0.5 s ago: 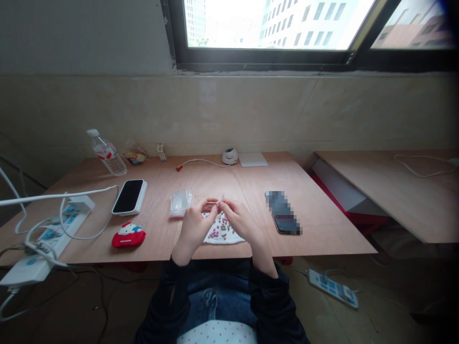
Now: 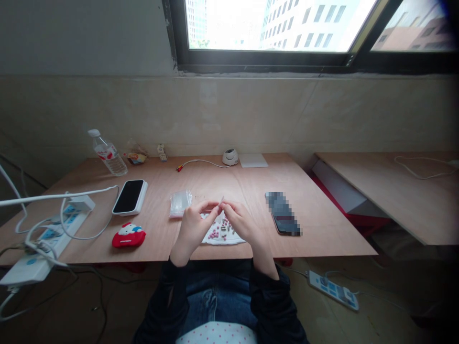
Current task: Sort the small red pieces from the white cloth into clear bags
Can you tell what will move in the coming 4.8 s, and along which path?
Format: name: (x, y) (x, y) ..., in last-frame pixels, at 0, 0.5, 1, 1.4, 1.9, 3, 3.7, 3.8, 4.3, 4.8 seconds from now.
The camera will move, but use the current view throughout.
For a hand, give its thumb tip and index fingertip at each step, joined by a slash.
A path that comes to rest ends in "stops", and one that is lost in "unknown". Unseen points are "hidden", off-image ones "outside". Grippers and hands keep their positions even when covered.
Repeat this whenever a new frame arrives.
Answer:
small clear zip bag: (221, 202) (221, 203) (219, 202) (219, 204) (213, 206) (215, 208) (204, 210) (204, 210) (202, 205) (199, 204)
left hand: (220, 209)/(222, 207) (220, 209)/(223, 206) (219, 210)/(221, 206) (219, 210)/(222, 213) (206, 204)/(207, 206) (210, 216)/(218, 200) (210, 215)/(208, 202) (210, 213)/(209, 206) (210, 210)/(205, 198) (208, 208)/(203, 195)
right hand: (223, 206)/(217, 214) (223, 207)/(220, 219) (218, 204)/(216, 217) (220, 208)/(223, 219) (221, 209)/(229, 220) (220, 214)/(219, 201) (225, 220)/(225, 218) (229, 233)/(229, 230) (225, 230)/(220, 225) (208, 227)/(208, 223)

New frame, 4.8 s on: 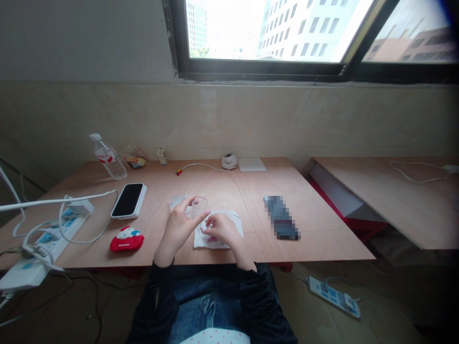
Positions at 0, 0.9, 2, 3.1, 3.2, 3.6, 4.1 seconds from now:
small clear zip bag: (198, 207) (197, 215) (190, 210) (190, 213) (191, 213) (193, 215) (198, 215)
left hand: (207, 212)/(202, 199) (207, 220)/(203, 207) (200, 213)/(196, 204) (200, 217)/(197, 208) (200, 218)/(198, 208) (203, 220)/(200, 209) (207, 220)/(203, 209)
right hand: (206, 230)/(207, 227) (214, 204)/(212, 204) (204, 225)/(202, 226) (203, 219)/(204, 221) (203, 219)/(204, 221) (210, 209)/(209, 209) (214, 206)/(212, 207)

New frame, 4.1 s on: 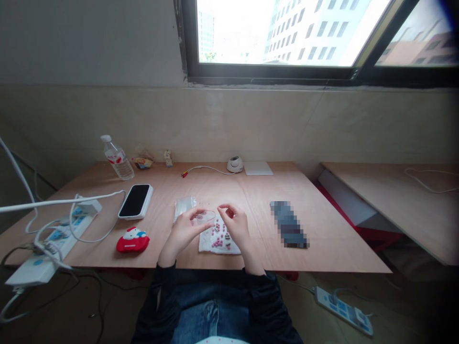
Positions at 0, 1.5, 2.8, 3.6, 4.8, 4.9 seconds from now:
right hand: (221, 209)/(219, 210) (218, 208)/(216, 209) (217, 232)/(216, 236) (221, 238)/(220, 237) (224, 215)/(219, 209) (225, 218)/(221, 211)

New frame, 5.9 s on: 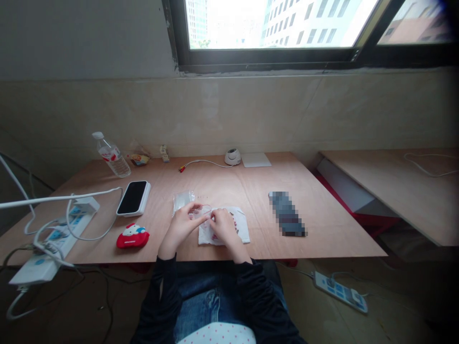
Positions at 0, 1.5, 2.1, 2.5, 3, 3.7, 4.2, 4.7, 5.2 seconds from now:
small clear zip bag: (200, 212) (204, 211) (202, 207) (202, 206) (203, 205) (206, 209) (207, 206) (211, 206) (211, 207)
left hand: (208, 216)/(206, 208) (209, 215)/(206, 207) (208, 209)/(203, 204) (209, 207)/(203, 205) (208, 207)/(201, 202) (199, 201)/(200, 201) (194, 198)/(195, 201) (199, 200)/(199, 201) (199, 200)/(199, 201)
right hand: (211, 218)/(211, 219) (218, 208)/(213, 206) (204, 224)/(205, 203) (208, 212)/(204, 200) (207, 210)/(203, 204) (210, 206)/(209, 198) (212, 207)/(209, 209) (224, 197)/(221, 199) (223, 197)/(220, 199)

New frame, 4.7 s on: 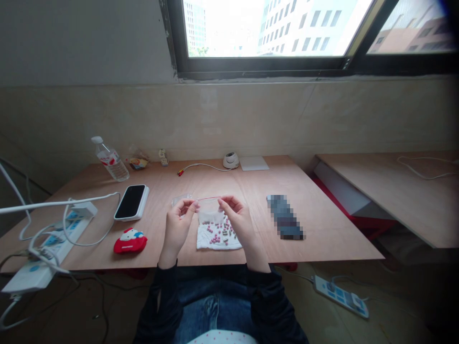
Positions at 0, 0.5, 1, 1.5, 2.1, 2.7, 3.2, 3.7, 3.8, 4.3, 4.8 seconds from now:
left hand: (197, 204)/(197, 205) (196, 204)/(197, 206) (204, 205)/(202, 206) (203, 205)/(202, 206) (206, 207)/(207, 207) (208, 208)/(208, 209) (207, 208)/(208, 208) (208, 208)/(209, 207) (208, 209)/(209, 206) (209, 209)/(209, 208) (212, 210)/(218, 204)
right hand: (221, 202)/(219, 203) (221, 201)/(218, 203) (218, 203)/(216, 203) (217, 204)/(215, 204) (214, 206)/(210, 207) (214, 206)/(211, 207) (214, 206)/(210, 207) (215, 206)/(212, 207) (214, 206)/(212, 208) (213, 208)/(211, 208) (212, 210)/(211, 208)

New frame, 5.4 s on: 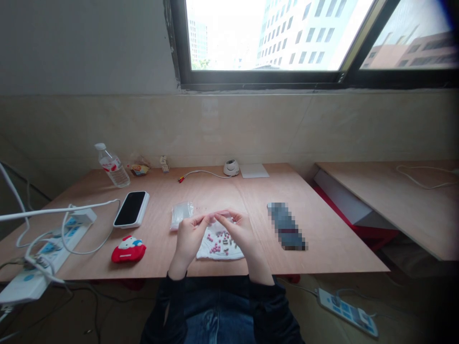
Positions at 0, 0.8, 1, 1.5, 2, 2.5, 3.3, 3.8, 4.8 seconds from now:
small clear zip bag: (215, 225) (235, 228) (251, 231) (252, 224) (241, 192) (244, 195) stops
small clear zip bag: hidden hidden hidden hidden hidden hidden (184, 212) (183, 213) (210, 216)
left hand: (213, 217)/(216, 223) (228, 222)/(232, 227) (222, 220)/(225, 225) (194, 212)/(195, 214) (181, 214)/(181, 214) (183, 218)/(176, 213) (181, 221)/(174, 213) (178, 219)/(174, 210) (208, 224)/(212, 220)
right hand: (216, 215)/(213, 217) (246, 216)/(241, 226) (261, 217)/(260, 217) (246, 237)/(245, 228) (235, 197)/(237, 199) (229, 216)/(227, 218) (212, 247)/(214, 249) (213, 230)/(214, 232) (218, 221)/(218, 197)

